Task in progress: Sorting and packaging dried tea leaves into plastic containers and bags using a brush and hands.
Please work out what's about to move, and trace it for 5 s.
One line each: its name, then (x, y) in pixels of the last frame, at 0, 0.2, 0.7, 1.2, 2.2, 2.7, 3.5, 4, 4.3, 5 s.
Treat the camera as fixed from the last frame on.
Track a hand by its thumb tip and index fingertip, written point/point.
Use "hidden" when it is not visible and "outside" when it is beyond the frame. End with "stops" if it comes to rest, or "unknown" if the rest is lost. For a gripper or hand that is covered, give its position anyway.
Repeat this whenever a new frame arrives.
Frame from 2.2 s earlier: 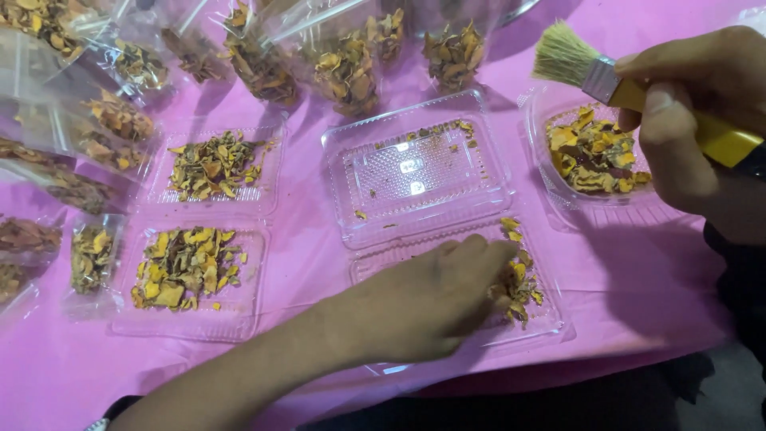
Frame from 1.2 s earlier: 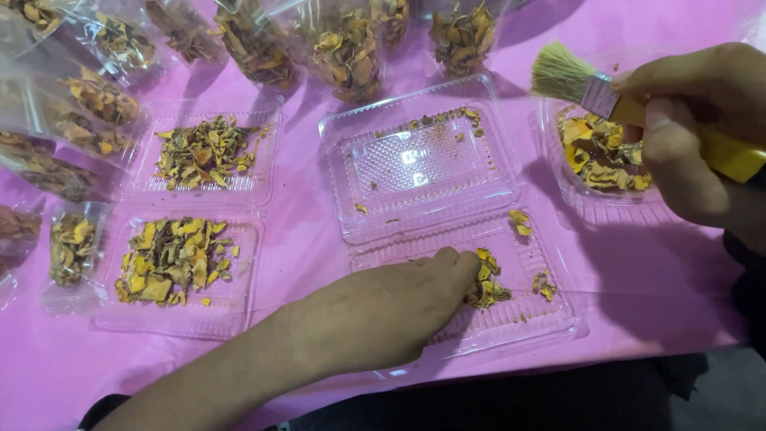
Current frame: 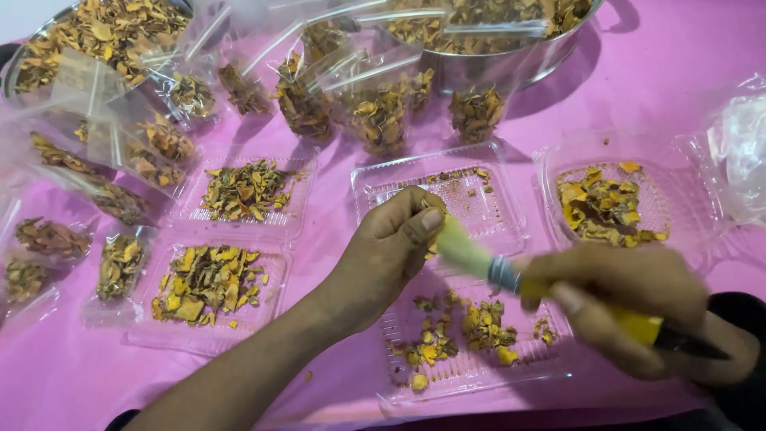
yellow-handled paintbrush: (574, 299) (606, 271) outside (758, 137) (662, 226) (617, 331) (574, 288) (585, 214) (589, 210) (650, 168)
pinch of dried yellow leaves: hidden hidden hidden hidden hidden hidden hidden (479, 362) (490, 347) (435, 252)
left hand: (435, 214)/(437, 228) (439, 215)/(436, 233) (552, 180)/(540, 200) (583, 292)/(574, 264) (493, 354)/(473, 292) (496, 380)/(468, 283) (477, 397)/(479, 311) (482, 380)/(475, 363) (460, 377)/(472, 368) (431, 237)/(424, 256)
right hand: (562, 309)/(534, 284) (622, 258)/(593, 230) outside (749, 100)/(731, 94) (639, 217)/(619, 216) (552, 329)/(594, 344) (515, 303)/(518, 297) (544, 191)/(555, 221) (551, 191)/(554, 222) (680, 145)/(613, 150)

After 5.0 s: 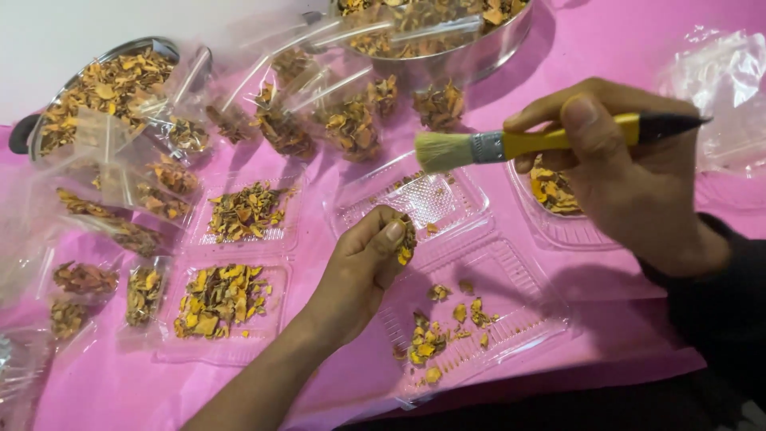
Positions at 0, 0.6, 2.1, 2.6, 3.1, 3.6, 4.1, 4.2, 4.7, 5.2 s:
yellow-handled paintbrush: (557, 138) (543, 220) (725, 41) (614, 111) (571, 183) (492, 292) (468, 330) (490, 288) (569, 315) (634, 348)
pinch of dried yellow leaves: (406, 239) (404, 238) (583, 142) hidden hidden hidden hidden hidden hidden hidden
pinch of dried yellow leaves: hidden hidden hidden hidden hidden hidden (407, 340) (407, 340) (407, 340) (420, 332)
left hand: (400, 227)/(397, 244) (398, 225)/(396, 239) (594, 127)/(580, 138) (383, 241)/(399, 226) (412, 368)/(420, 322) (399, 351)/(402, 321) (388, 337)/(402, 321) (367, 325)/(400, 320) (409, 358)/(406, 336) (405, 353)/(424, 297)
right hand: (571, 115)/(528, 127) (552, 203)/(514, 208) outside/(692, 47) (611, 93)/(583, 106) (543, 166)/(542, 175) (460, 304)/(467, 301) (427, 360)/(451, 343) (439, 305)/(475, 293) (542, 298)/(540, 301) (638, 324)/(611, 325)

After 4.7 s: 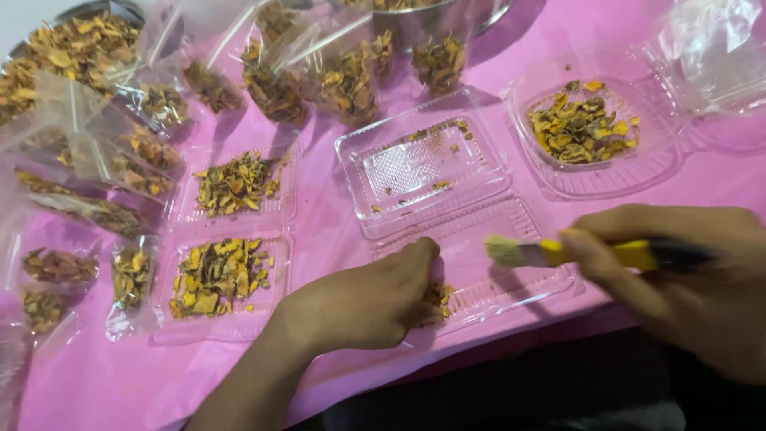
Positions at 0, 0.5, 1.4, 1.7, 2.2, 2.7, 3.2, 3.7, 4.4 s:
yellow-handled paintbrush: (598, 254) (660, 281) (621, 275) (628, 268) (594, 300) (614, 308) (628, 324) (641, 329) (499, 317)
pinch of dried yellow leaves: (436, 302) (444, 286) (457, 284) (459, 247) (464, 239) (469, 247) hidden hidden hidden
left hand: (429, 317)/(424, 295) (427, 310)/(440, 256) (406, 303)/(426, 293) (452, 248)/(446, 253) (450, 232)/(452, 236) (455, 244)/(458, 249) (538, 169)/(519, 188) (579, 110)/(619, 66) (448, 340)/(391, 267)
right hand: (571, 240)/(566, 244) (665, 257)/(634, 263) (621, 251)/(604, 260) (663, 259)/(619, 253) (627, 321)/(603, 288) (649, 313)/(618, 283) (652, 327)/(614, 304) (670, 329)/(626, 314) (508, 352)/(493, 324)

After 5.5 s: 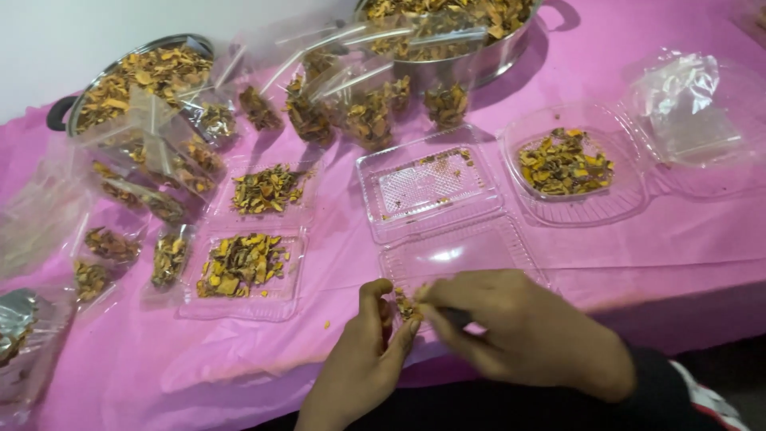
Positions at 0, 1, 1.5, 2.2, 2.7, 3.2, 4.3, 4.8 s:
yellow-handled paintbrush: (449, 316) (524, 251) (537, 243) (526, 250) (559, 259) (547, 264) (494, 268) (494, 268)
left hand: (417, 321)/(403, 291) (388, 328)/(422, 316) (440, 245)/(430, 254) (431, 216)/(427, 227) (442, 212)/(431, 225) (584, 133)/(565, 140) (465, 262)/(449, 270) (451, 272)/(444, 270)
right hand: (424, 322)/(420, 317) (535, 238)/(517, 241) (551, 229)/(532, 232) (547, 241)/(522, 243) (586, 250)/(557, 253) (567, 257)/(547, 255) (562, 225)/(556, 214) (656, 58)/(638, 60)

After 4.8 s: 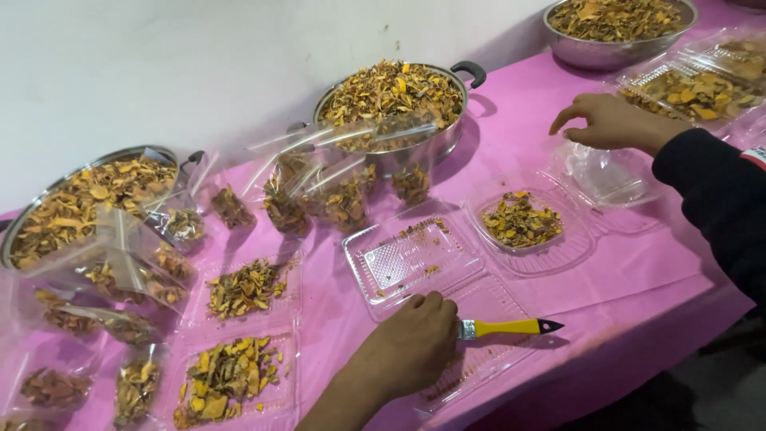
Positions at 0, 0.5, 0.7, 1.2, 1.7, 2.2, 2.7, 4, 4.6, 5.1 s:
empty clear zip bag: hidden (599, 166) (599, 166) (595, 131) (565, 145) (405, 202) (428, 237) (417, 236) (432, 236) (412, 253)
left hand: (453, 339)/(445, 338) (454, 338)/(442, 343) (458, 343)/(445, 340) (461, 336)/(448, 338) (483, 297)/(489, 289) (384, 235)/(388, 244) (426, 259)/(426, 278) (453, 271)/(442, 266) (439, 273)/(438, 263) (438, 271)/(421, 296)
right hand: (565, 132)/(552, 134) (560, 127)/(555, 134) (569, 93)/(564, 98) (587, 85)/(584, 93) (594, 67)/(571, 104) (440, 199)/(422, 193) (457, 237)/(465, 250) (437, 273)/(450, 267) (444, 282)/(443, 265) (439, 298)/(438, 271)

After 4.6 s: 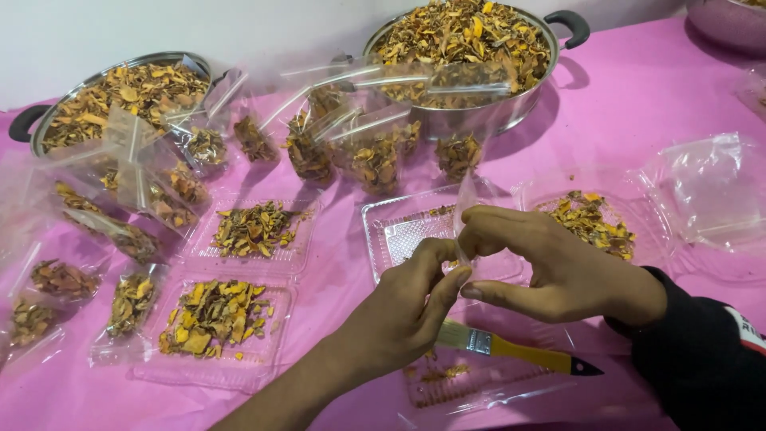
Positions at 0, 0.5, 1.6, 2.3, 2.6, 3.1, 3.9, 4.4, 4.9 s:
empty clear zip bag: (463, 227) (433, 242) (470, 221) (473, 231) (472, 230) (462, 257) (482, 227) (549, 209) (536, 202)
left hand: (461, 276)/(463, 260) (460, 271)/(431, 296) (407, 237)/(418, 239) (398, 228)/(407, 253) (392, 239)/(397, 227) (392, 271)/(419, 252) (412, 234)/(383, 257) (556, 253)/(535, 191) (555, 225)/(529, 190)
right hand: (463, 290)/(468, 267) (452, 309)/(460, 273) (529, 217)/(486, 224) (518, 242)/(489, 237) (523, 220)/(501, 230) (502, 258)/(482, 261) (524, 245)/(493, 221) (531, 218)/(542, 261) (650, 185)/(605, 164)

